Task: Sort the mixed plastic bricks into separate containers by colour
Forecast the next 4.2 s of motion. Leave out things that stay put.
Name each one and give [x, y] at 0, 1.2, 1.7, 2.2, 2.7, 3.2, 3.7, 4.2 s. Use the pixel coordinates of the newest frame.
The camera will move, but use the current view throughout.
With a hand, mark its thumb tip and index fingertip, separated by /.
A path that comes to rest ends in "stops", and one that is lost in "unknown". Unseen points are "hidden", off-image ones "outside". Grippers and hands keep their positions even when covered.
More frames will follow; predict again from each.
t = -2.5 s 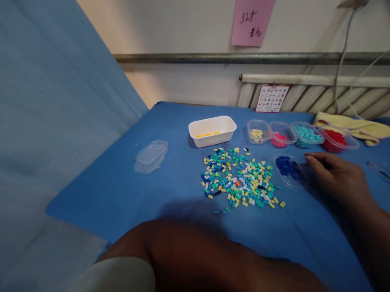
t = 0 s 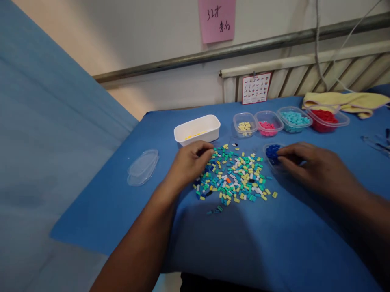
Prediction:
left hand: [214, 154]/[217, 153] [201, 169]/[206, 171] [215, 161]/[213, 160] [260, 180]/[251, 181] [206, 161]/[214, 162] [203, 164]/[209, 166] [204, 168]/[208, 168] [207, 173]/[210, 175]
right hand: [281, 160]/[276, 157] [287, 156]/[286, 156] [281, 161]/[278, 156] [254, 189]/[247, 183] [281, 162]/[276, 156] [281, 164]/[274, 158] [282, 164]/[276, 155] [300, 148]/[297, 145]

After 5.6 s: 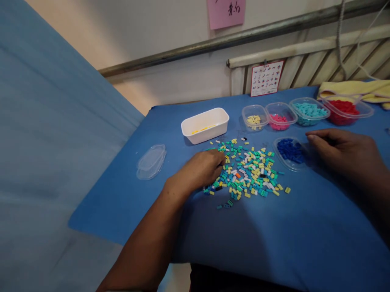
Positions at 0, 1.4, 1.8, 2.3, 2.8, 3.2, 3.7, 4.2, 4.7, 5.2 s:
left hand: [220, 167]/[223, 170] [267, 171]/[257, 165] [214, 148]/[218, 147] [215, 158]/[221, 157] [216, 157]/[216, 157] [211, 152]/[215, 151] [229, 150]/[234, 148] [223, 145]/[225, 142] [253, 167]/[250, 160] [200, 178]/[203, 179]
right hand: [311, 140]/[307, 136] [269, 173]/[262, 172] [299, 152]/[287, 150] [301, 152]/[292, 150] [299, 153]/[290, 151] [297, 156]/[287, 153] [289, 161]/[280, 158] [285, 166]/[275, 164] [271, 181]/[269, 179] [271, 185]/[258, 180]

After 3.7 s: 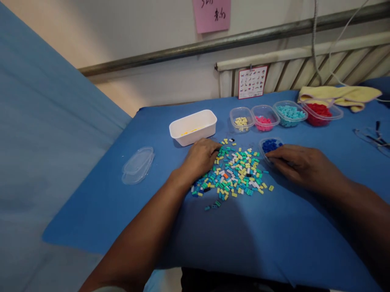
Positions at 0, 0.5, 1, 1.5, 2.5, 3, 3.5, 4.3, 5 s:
left hand: [218, 152]/[223, 150] [212, 148]/[214, 145] [238, 169]/[236, 162] [188, 181]/[193, 182] [191, 176]/[200, 171] [193, 176]/[199, 175] [217, 170]/[225, 168] [251, 146]/[257, 144] [197, 198]/[207, 198]
right hand: [273, 162]/[265, 159] [269, 166]/[260, 165] [256, 181]/[254, 180] [256, 185]/[244, 181] [257, 184]/[246, 180] [255, 186]/[246, 179] [254, 184]/[253, 184] [285, 148]/[276, 143] [294, 138]/[291, 134]

